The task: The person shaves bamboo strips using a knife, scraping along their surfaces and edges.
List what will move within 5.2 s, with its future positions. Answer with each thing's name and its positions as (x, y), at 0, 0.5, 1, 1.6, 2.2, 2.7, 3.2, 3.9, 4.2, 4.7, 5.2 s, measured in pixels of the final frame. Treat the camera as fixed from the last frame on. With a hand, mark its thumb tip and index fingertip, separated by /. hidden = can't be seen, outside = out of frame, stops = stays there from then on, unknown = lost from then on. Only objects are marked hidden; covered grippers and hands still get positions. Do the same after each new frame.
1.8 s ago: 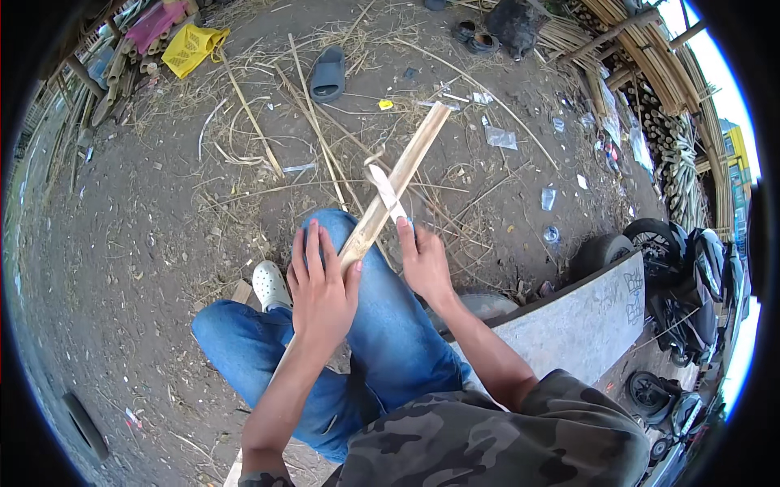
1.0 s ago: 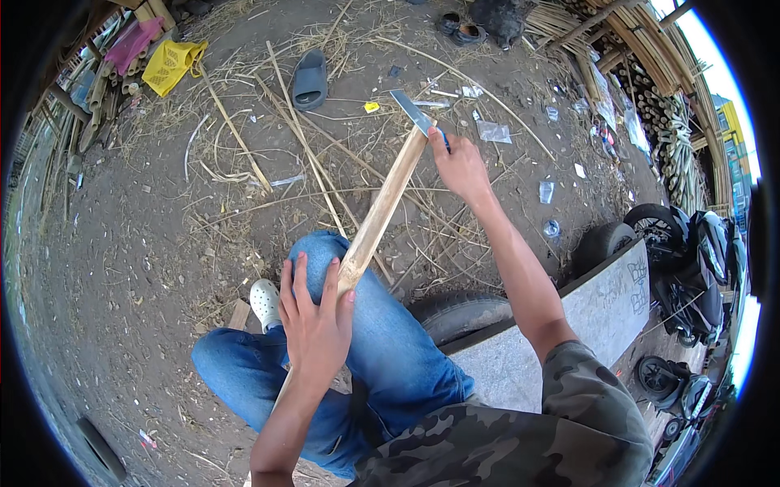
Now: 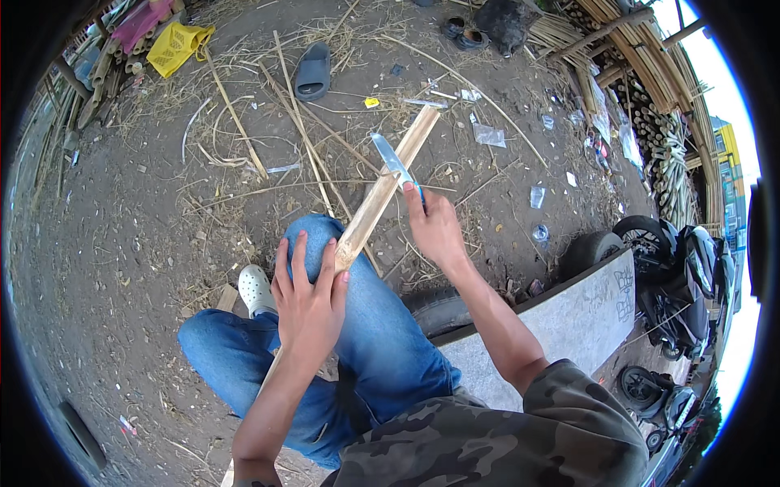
knife with blue handle: (400, 172) (399, 188) (424, 123) (404, 155) (392, 202) (389, 214) (425, 124) (376, 193) (373, 207) (360, 263) (392, 151)
long flat bamboo strip: (347, 251) (347, 255) (350, 252) (348, 255) (346, 255) (342, 256) (346, 253) (345, 254) (344, 259) (336, 271) (345, 259)
left hand: (340, 277)/(330, 247) (345, 276)/(328, 243) (344, 279)/(332, 248) (344, 279)/(331, 248) (342, 277)/(322, 245) (342, 276)/(316, 241) (341, 281)/(332, 253) (340, 278)/(328, 254) (339, 281)/(312, 266) (343, 277)/(308, 258) (343, 279)/(325, 259)
right hand: (410, 184)/(416, 212) (412, 204)/(414, 234) (436, 130)/(440, 159) (414, 169)/(419, 198) (401, 217)/(407, 245) (406, 227)/(409, 254) (436, 132)/(440, 157) (387, 211)/(395, 236) (385, 224)/(389, 247) (374, 278)/(386, 296) (405, 162)/(415, 191)

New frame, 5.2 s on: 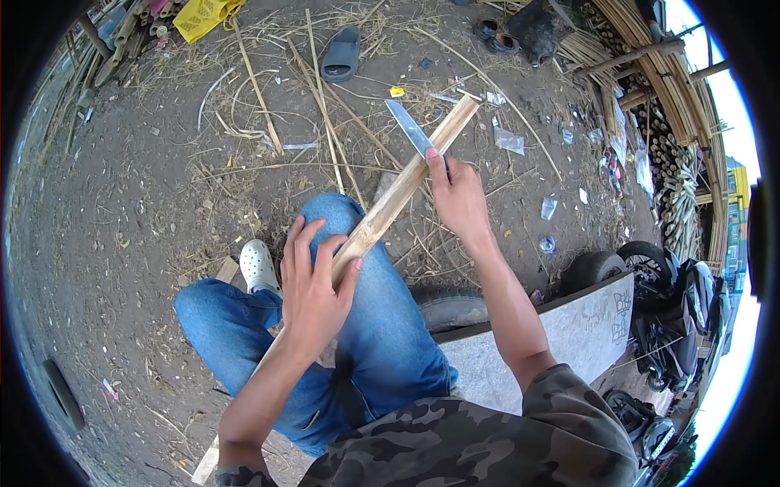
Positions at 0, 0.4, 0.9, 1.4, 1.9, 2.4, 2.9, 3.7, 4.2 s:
knife with blue handle: (419, 139) (422, 148) (426, 149) (399, 184) (403, 222) (387, 185) (431, 171) (444, 123) (429, 145)
right hand: (432, 151)/(437, 182) (436, 156)/(442, 185) (437, 163)/(440, 189) (409, 204)/(412, 228) (412, 239)/(411, 263) (400, 198)/(410, 219) (443, 190)/(440, 222) (454, 132)/(455, 157) (436, 159)/(438, 186)

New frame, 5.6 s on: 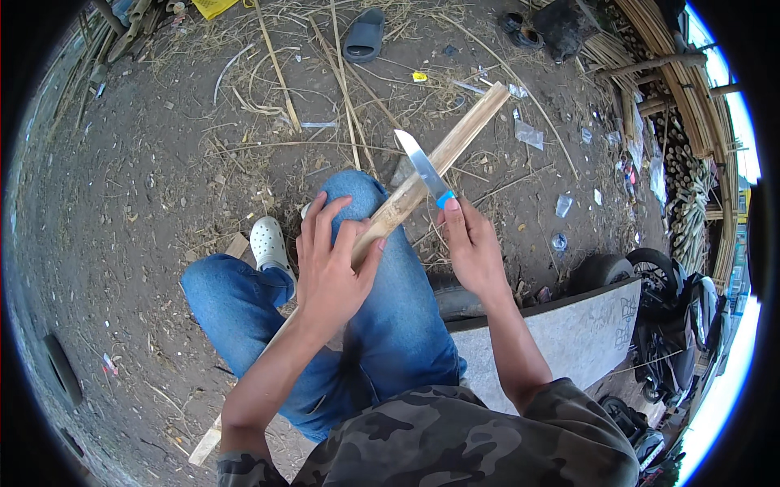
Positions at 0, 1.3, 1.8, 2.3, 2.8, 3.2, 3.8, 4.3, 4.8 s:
knife with blue handle: (434, 181) (444, 158) (452, 130) (433, 136) (397, 201) (404, 198) (436, 135) (400, 196) (449, 132)
long flat bamboo strip: (383, 222) (376, 213) (372, 216) (379, 204) (377, 209) stops
left hand: (377, 243)/(363, 228) (367, 243)/(353, 225) (360, 247)/(348, 229) (365, 243)/(350, 220) stops
right hand: (445, 204)/(441, 224) (453, 175)/(461, 196) (442, 157)/(454, 173) (444, 151)/(451, 175) (417, 195)/(430, 201) (423, 188)/(439, 200) (435, 165)/(446, 183) (422, 186)/(437, 200) (448, 153)/(458, 174)

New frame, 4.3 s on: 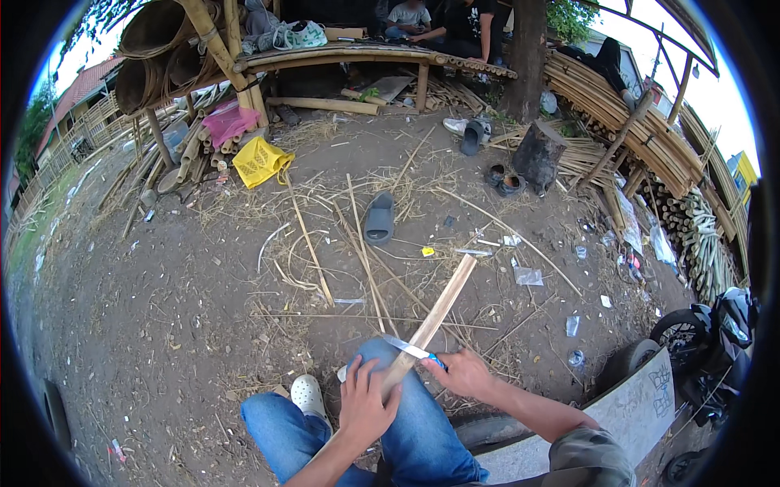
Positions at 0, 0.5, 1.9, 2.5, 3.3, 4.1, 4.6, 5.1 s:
knife with blue handle: (416, 352) (447, 298) (416, 333) (452, 279) (457, 265) (431, 317) (432, 317) (453, 269)
right hand: (431, 342)/(445, 351) (448, 315)/(460, 329) (430, 333)/(442, 343) (454, 295)/(466, 313) (456, 283)/(467, 302) (442, 316)/(454, 332) (442, 325)/(456, 337) (454, 301)/(465, 320)

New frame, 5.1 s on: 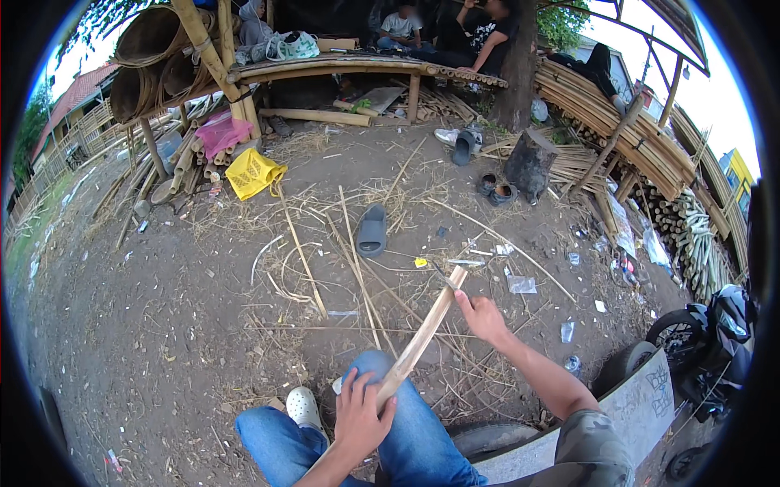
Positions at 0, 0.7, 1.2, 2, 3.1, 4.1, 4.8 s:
knife with blue handle: (448, 281) (460, 283) (409, 364) (419, 354) (428, 332) (419, 338) (446, 298)
right hand: (449, 314)/(461, 331) (453, 307)/(467, 327) (426, 355)/(442, 364) (429, 355)/(447, 367) (436, 342)/(453, 354) (429, 341)/(445, 357) (447, 315)/(461, 330)

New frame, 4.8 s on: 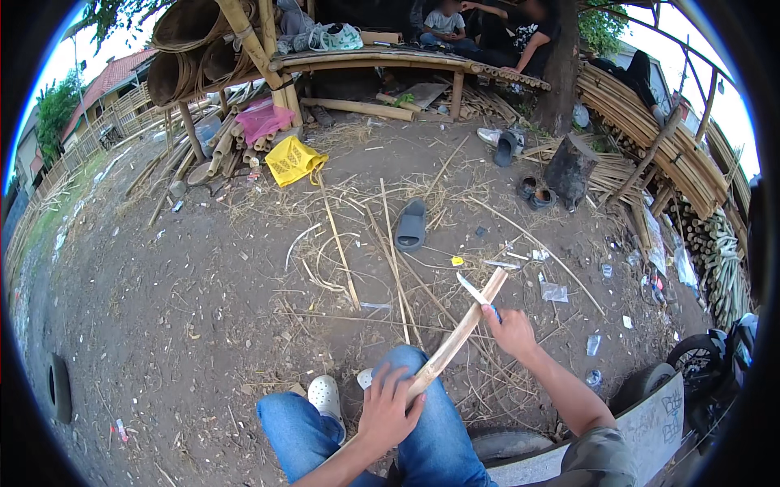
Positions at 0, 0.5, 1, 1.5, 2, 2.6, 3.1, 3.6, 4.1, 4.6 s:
knife with blue handle: (480, 298) (477, 295) (471, 306) (464, 317) (473, 306) (442, 361) (439, 371) (460, 332) (485, 284) (462, 316)
right hand: (481, 315)/(491, 332) (475, 317)/(483, 334) (474, 320)/(482, 338) (469, 327)/(477, 344) (476, 317)/(485, 339) (454, 360)/(463, 370) (452, 367)/(463, 373) (467, 342)/(477, 355) (483, 302)/(493, 324) (470, 325)/(478, 341)

